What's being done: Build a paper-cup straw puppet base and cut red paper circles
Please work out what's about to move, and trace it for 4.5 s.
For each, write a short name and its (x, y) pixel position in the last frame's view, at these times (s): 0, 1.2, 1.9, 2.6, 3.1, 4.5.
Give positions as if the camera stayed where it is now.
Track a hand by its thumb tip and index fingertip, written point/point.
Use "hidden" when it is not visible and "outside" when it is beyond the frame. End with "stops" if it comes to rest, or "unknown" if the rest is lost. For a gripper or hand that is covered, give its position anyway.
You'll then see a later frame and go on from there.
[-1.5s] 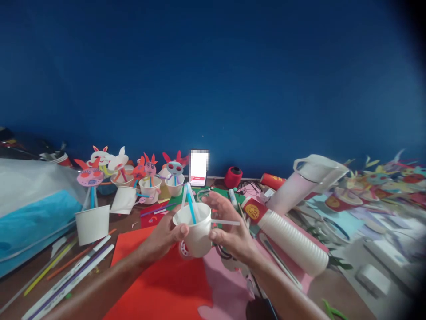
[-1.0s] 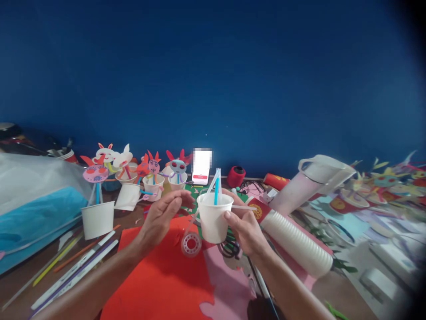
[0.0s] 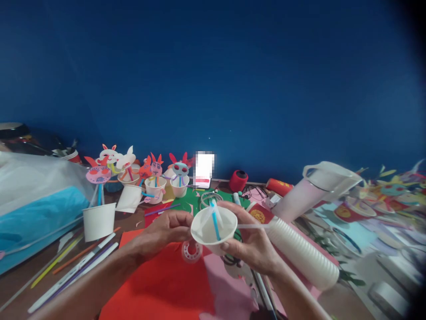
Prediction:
white paper cup with attached blue and white straws: (214, 230) (218, 227) (217, 239) (205, 236) (199, 240) (196, 246)
left hand: (197, 233)/(200, 234) (195, 225)/(201, 212) (193, 233)/(199, 239) (189, 219)/(191, 210) (194, 236)/(198, 237) (198, 238)/(199, 248)
right hand: (220, 246)/(220, 205) (225, 220)/(217, 200) (225, 233)/(211, 209) (207, 246)/(207, 213) (199, 259)/(204, 223) (214, 239)/(211, 240)

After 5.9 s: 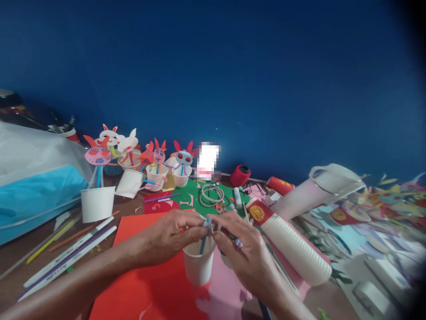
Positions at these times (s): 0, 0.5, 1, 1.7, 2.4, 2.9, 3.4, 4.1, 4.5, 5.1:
white paper cup with attached blue and white straws: (199, 258) (196, 266) (197, 273) (208, 241) (213, 230) (223, 241) (228, 270) (225, 260) (213, 254) (209, 259)
left hand: (209, 230)/(206, 247) (210, 230)/(197, 250) (210, 234)/(208, 251) (201, 236)/(199, 232) (199, 220)/(201, 218) (197, 228)/(210, 232) (197, 233)/(209, 239) (196, 239)/(210, 247) (209, 226)/(212, 239) (208, 227)/(197, 242)
right hand: (216, 233)/(206, 228) (211, 233)/(204, 236) (212, 229)/(210, 235) (230, 211)/(227, 213) (247, 210)/(243, 205) (249, 216)/(244, 212) (250, 227)/(244, 220) (238, 233)/(235, 226) (227, 222)/(223, 223) (218, 218)/(214, 213)

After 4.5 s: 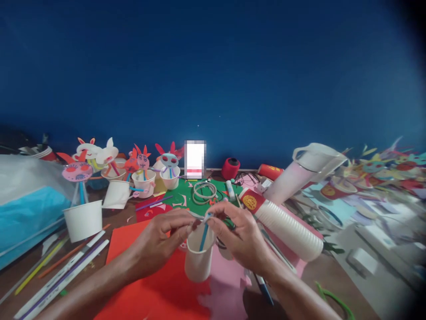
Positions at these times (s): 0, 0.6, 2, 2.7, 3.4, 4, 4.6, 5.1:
white paper cup with attached blue and white straws: (199, 253) (198, 258) (194, 258) (191, 262) (194, 228) (196, 238) (188, 252) (193, 254)
left hand: (194, 225)/(200, 238) (195, 226)/(186, 244) (193, 225)/(184, 242) (195, 226)/(191, 242) (182, 213)/(189, 217) (181, 208)/(187, 214) (175, 218)/(180, 222) (177, 220)/(185, 213)
right hand: (211, 219)/(207, 220) (204, 216)/(199, 211) (203, 216)/(199, 208) (197, 218)/(194, 215) (214, 210)/(207, 210) (217, 216)/(210, 216) (222, 203)/(218, 208) (225, 199)/(220, 204)

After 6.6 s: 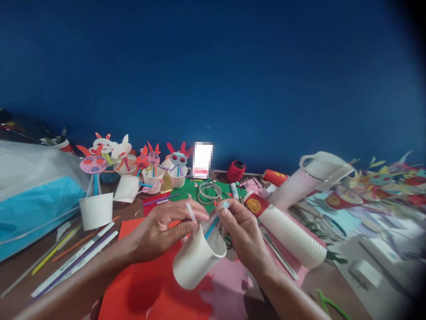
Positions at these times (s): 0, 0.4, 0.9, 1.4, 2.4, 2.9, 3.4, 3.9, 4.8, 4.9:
white paper cup with attached blue and white straws: (198, 256) (199, 252) (206, 262) (202, 249) (203, 254) (207, 255) (207, 242) (200, 245) (187, 235) (185, 234)
left hand: (196, 224)/(210, 222) (202, 225)/(208, 239) (206, 222)/(198, 241) (203, 217)/(207, 225) (204, 219)/(203, 232) (207, 223)/(206, 237) (199, 208)/(205, 217) (199, 227)/(196, 231) (196, 214)/(190, 221) (194, 212)/(189, 219)
right hand: (221, 209)/(218, 215) (211, 213)/(206, 215) (213, 212)/(207, 212) (216, 210)/(212, 213) (213, 214)/(206, 213) (213, 217)/(208, 221) (216, 208)/(213, 210) (204, 210)/(203, 216) (194, 210)/(192, 201) (195, 208)/(194, 193)

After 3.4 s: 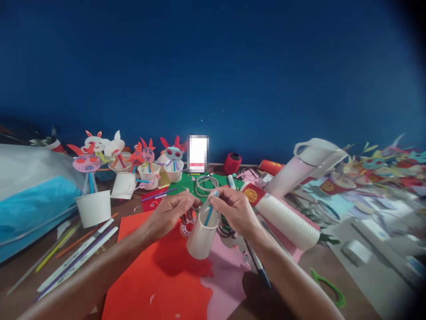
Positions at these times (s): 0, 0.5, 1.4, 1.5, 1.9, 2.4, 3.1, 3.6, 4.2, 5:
white paper cup with attached blue and white straws: (203, 231) (197, 235) (184, 226) (182, 225) (184, 226) (182, 234) (177, 227) (178, 230) (181, 221) (181, 220)
left hand: (194, 199)/(201, 208) (195, 218)/(193, 221) (191, 206)/(186, 212) (190, 203)/(185, 210) (187, 204)/(180, 212) (190, 207)/(181, 214) (183, 198)/(181, 203) (186, 202)/(188, 205) (179, 201)/(187, 190) (178, 203)/(182, 202)
right hand: (210, 198)/(208, 201) (200, 201)/(198, 207) (189, 202)/(187, 193) (190, 199)/(189, 185) (197, 197)/(192, 186) (194, 200)/(189, 188) (190, 199)/(185, 198) (188, 213)/(187, 211) (193, 211)/(192, 210) (191, 218)/(189, 216)

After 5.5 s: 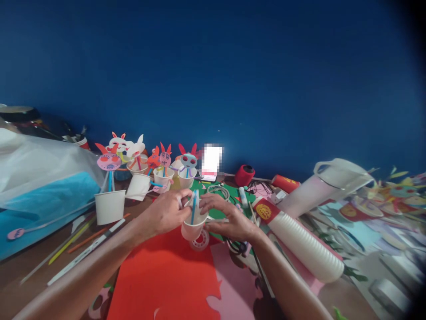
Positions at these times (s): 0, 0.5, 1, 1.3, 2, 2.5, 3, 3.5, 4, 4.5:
white paper cup with attached blue and white straws: (194, 222) (199, 221) (206, 211) (204, 206) (203, 205) (203, 203) (203, 201) (213, 195) (211, 199) (211, 199)
left hand: (189, 208)/(195, 203) (193, 218)/(201, 192) (204, 225)/(211, 190) (203, 224)/(212, 190) (200, 219)/(207, 188) (199, 221)/(208, 194) (202, 217)/(209, 189) (198, 195)/(199, 184) (185, 191)/(181, 196) (186, 189)/(183, 191)
right hand: (205, 226)/(203, 216) (213, 222)/(212, 219) (219, 215)/(216, 202) (218, 214)/(221, 207) (228, 209)/(231, 210) (223, 218)/(220, 195) (206, 223)/(206, 198) (218, 204)/(215, 184) (216, 207)/(213, 188) (216, 207)/(212, 189)

